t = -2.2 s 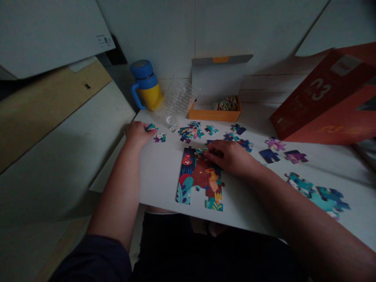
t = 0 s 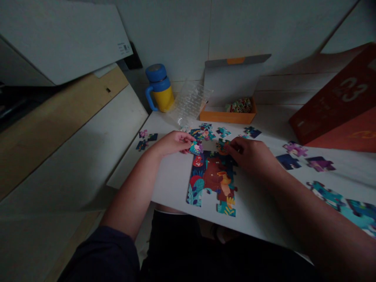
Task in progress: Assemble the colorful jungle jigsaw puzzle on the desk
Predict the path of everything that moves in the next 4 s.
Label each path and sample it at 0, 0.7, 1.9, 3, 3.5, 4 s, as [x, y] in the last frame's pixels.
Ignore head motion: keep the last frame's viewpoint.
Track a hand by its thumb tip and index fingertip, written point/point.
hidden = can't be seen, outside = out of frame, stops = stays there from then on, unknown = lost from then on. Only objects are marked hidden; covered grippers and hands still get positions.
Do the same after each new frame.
teal, pink and purple puzzle piece: [197, 148] [176, 143] [182, 149] stops
teal puzzle piece with yellow leaf pattern: [222, 146] [223, 146] [222, 145] [208, 158] [205, 165] [293, 223]
left hand: [194, 147]/[195, 143] [175, 140]/[171, 141] [176, 133]/[177, 131] [197, 144]/[196, 134] [196, 141]/[193, 135] [193, 136]/[190, 134]
right hand: [226, 147]/[230, 152] [229, 144]/[233, 151] [227, 146]/[232, 152] [215, 161]/[221, 164] [212, 171]/[219, 173] [315, 241]/[311, 245]

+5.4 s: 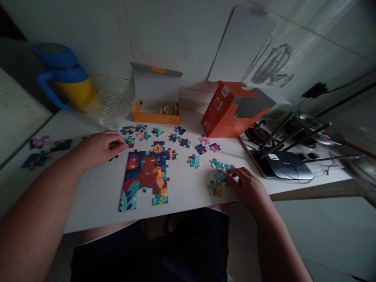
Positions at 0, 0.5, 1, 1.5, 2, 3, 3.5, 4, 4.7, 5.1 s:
teal puzzle piece with dark purple tab: [194, 161] [194, 161] [194, 161] [194, 162] [187, 174] [191, 173] stops
left hand: [126, 145]/[124, 147] [126, 145]/[124, 147] [125, 145]/[124, 147] [125, 145]/[124, 148] [124, 145]/[124, 147] [124, 147]/[123, 150] [124, 147]/[122, 150] [125, 146]/[122, 149] [105, 133]/[102, 135] [107, 134]/[104, 136]
right hand: [228, 176]/[226, 174] [219, 168]/[222, 166] [218, 165]/[213, 163] [200, 166]/[201, 164] [193, 185]/[194, 185] [191, 184]/[196, 182] [192, 183]/[195, 183] [191, 181]/[194, 183] [193, 182]/[192, 185] [187, 149]/[191, 146]

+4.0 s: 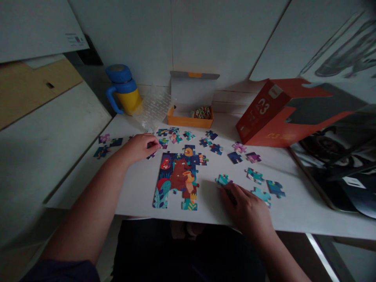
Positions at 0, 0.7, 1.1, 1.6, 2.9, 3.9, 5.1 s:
left hand: [160, 146]/[158, 148] [146, 133]/[143, 134] [147, 134]/[144, 135] [150, 135]/[147, 137] [154, 139]/[150, 141] stops
right hand: [223, 191]/[225, 193] [225, 192]/[224, 196] [219, 154]/[223, 151] [215, 155]/[221, 150] [204, 165]/[201, 164] [201, 173]/[198, 173] [206, 165]/[205, 167]

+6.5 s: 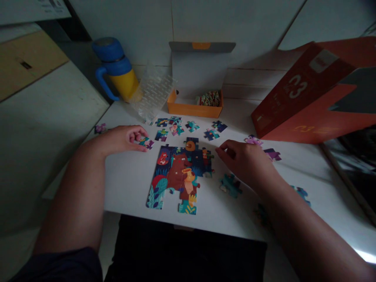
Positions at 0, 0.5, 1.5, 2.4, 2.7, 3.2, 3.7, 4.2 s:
teal, pink and purple puzzle piece: [146, 143] [146, 145] [164, 160] [203, 202] [202, 206] [202, 205] [205, 205] [205, 205]
left hand: [148, 151]/[146, 139] [145, 152]/[145, 140] [161, 160]/[162, 151] [172, 156]/[167, 157] [165, 148]/[162, 149] [165, 150]/[161, 150] stops
right hand: [219, 151]/[222, 156] [218, 152]/[220, 157] [196, 170]/[195, 157] [205, 201]/[206, 195] [205, 205]/[203, 200] [207, 203]/[206, 197] [232, 197]/[240, 183] [231, 193]/[236, 181]

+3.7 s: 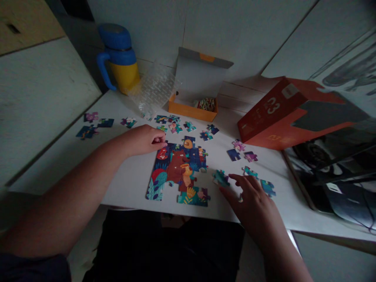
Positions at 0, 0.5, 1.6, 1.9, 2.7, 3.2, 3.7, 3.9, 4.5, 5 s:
teal puzzle piece with dark purple tab: [221, 179] [221, 178] [218, 173] [216, 169] [217, 171] [217, 174] [222, 183] [220, 180] [214, 181] [212, 179]
right hand: [223, 188]/[229, 177] [222, 185]/[225, 177] [220, 181]/[222, 171] [219, 176]/[217, 166] [219, 179]/[219, 168] [221, 182]/[221, 172] [227, 191]/[225, 180] [224, 187]/[222, 176] [220, 190]/[215, 180] [220, 189]/[214, 181]

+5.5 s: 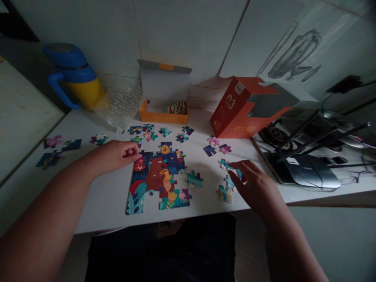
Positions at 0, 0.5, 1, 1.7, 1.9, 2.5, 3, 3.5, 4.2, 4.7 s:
turquoise patterned puzzle piece: [226, 164] [226, 164] [221, 164] [215, 166] [214, 166] [211, 168] [209, 169] [194, 180] [215, 167] [197, 179]
right hand: [231, 172]/[228, 167] [227, 167]/[225, 163] [220, 171]/[222, 164] [219, 172]/[220, 164] [219, 173]/[218, 164] [218, 175]/[216, 166] [215, 177]/[214, 168] [200, 187]/[197, 176] [220, 175]/[219, 165] [203, 186]/[201, 175]

